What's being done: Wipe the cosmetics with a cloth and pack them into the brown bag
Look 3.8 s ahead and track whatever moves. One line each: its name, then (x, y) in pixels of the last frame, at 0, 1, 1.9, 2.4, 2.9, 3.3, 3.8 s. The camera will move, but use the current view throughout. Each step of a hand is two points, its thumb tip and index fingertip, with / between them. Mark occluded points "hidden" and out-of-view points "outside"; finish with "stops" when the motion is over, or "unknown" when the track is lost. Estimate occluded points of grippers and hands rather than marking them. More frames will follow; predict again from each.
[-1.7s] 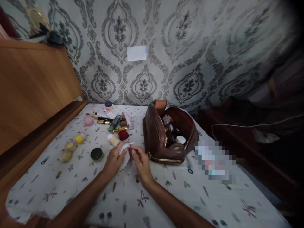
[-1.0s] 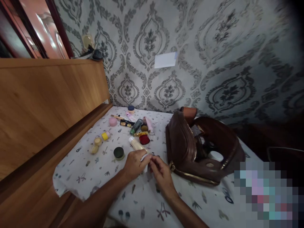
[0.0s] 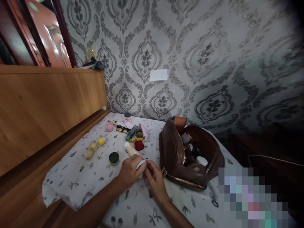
white cloth: (141, 166) hidden hidden hidden (123, 119) (135, 128) (138, 142)
cream tube with white cap: (133, 152) (134, 152) (138, 152) (137, 151) (137, 152) (138, 153) (141, 152)
black tube: (123, 128) (123, 128) (126, 127) (127, 126) (132, 122) (145, 131) (145, 139)
left hand: (144, 162)/(143, 166) (122, 127)/(124, 127) (129, 128)/(131, 126) (131, 122)/(130, 122) (130, 116)/(128, 115) (140, 121)/(138, 120) (144, 130)/(142, 131)
right hand: (143, 165)/(141, 163) (135, 161)/(134, 160) (138, 164)/(135, 161) (137, 165)/(134, 161) (137, 165)/(134, 161) (139, 160)/(141, 153) (143, 155)/(142, 157)

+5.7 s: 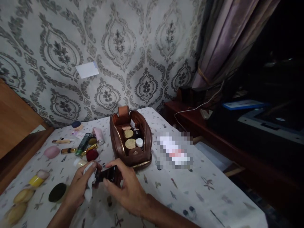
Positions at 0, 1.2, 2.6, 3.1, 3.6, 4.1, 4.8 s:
white cloth: (90, 181) (72, 178) hidden hidden hidden (68, 184) (82, 170)
black tube: (106, 175) (79, 181) (83, 179) (86, 176) (84, 175) (48, 207) (48, 207)
peach jar with navy lid: (76, 126) (76, 126) (76, 126) (78, 125) (84, 138) (95, 162) (94, 179)
left hand: (97, 161)/(97, 168) (76, 163)/(78, 166) (73, 123)/(70, 124) (83, 122)/(76, 122) unknown
right hand: (104, 180)/(103, 170) (96, 186)/(88, 177) (92, 193)/(91, 184) (90, 188)/(93, 182) (92, 186)/(91, 181) (86, 175)/(94, 156) (80, 196)/(85, 173)

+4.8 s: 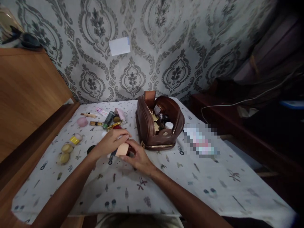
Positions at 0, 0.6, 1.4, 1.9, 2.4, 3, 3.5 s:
white cloth: (120, 138) (115, 141) (123, 136) (120, 136) (119, 145) (109, 144) (121, 145)
peach jar with navy lid: (123, 149) (123, 144) (129, 143) (123, 146) (125, 144) (120, 152) (127, 147)
left hand: (129, 135)/(131, 140) (122, 137)/(128, 134) (123, 146)/(122, 131) (117, 141)/(120, 136) (118, 144)/(120, 146) (109, 136)/(107, 136) (120, 141)/(124, 135)
right hand: (119, 157)/(120, 142) (121, 154)/(125, 138) (131, 141)/(128, 140) (128, 143)/(124, 143) (131, 139)/(128, 141) (125, 147)/(119, 146) (130, 139)/(124, 141)

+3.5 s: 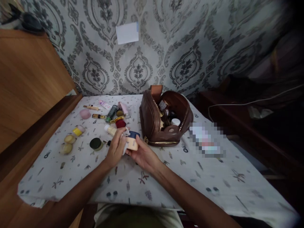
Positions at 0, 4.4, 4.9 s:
left hand: (124, 135)/(128, 129) (128, 143)/(126, 129) unknown
right hand: (134, 133)/(128, 135) (139, 140)/(121, 141) (135, 150)/(128, 136)

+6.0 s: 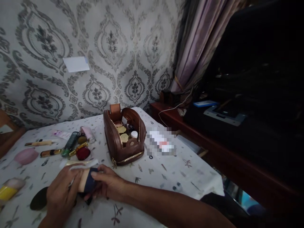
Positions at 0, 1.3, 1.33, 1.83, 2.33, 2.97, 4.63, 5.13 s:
white cloth: (81, 167) (81, 194) (81, 195) (87, 189) (93, 185) (91, 185) hidden (14, 185)
peach jar with navy lid: (86, 180) (94, 166) (95, 161) (118, 112) (118, 117) stops
round pink jar: (26, 156) (26, 156) (26, 156) (26, 156) (26, 156) (26, 156) hidden (35, 144)
right hand: (93, 174)/(89, 175) (100, 180)/(90, 162) (102, 174)/(94, 154) (119, 114)/(119, 107) (120, 118)/(118, 115) (119, 111)/(120, 112) (83, 179)/(90, 187) (85, 179)/(84, 173)

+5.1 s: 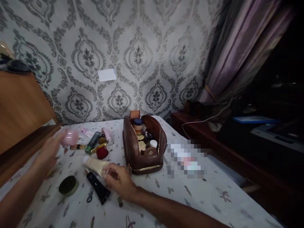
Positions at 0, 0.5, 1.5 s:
white cloth: (53, 166) (99, 189) (93, 179)
round pink jar: (69, 137) (111, 168) (104, 181)
left hand: (70, 134)/(71, 141) (99, 159)/(105, 159) (101, 159)/(109, 163)
right hand: (102, 178)/(102, 172) (104, 178)/(111, 161) (101, 196)/(102, 167)

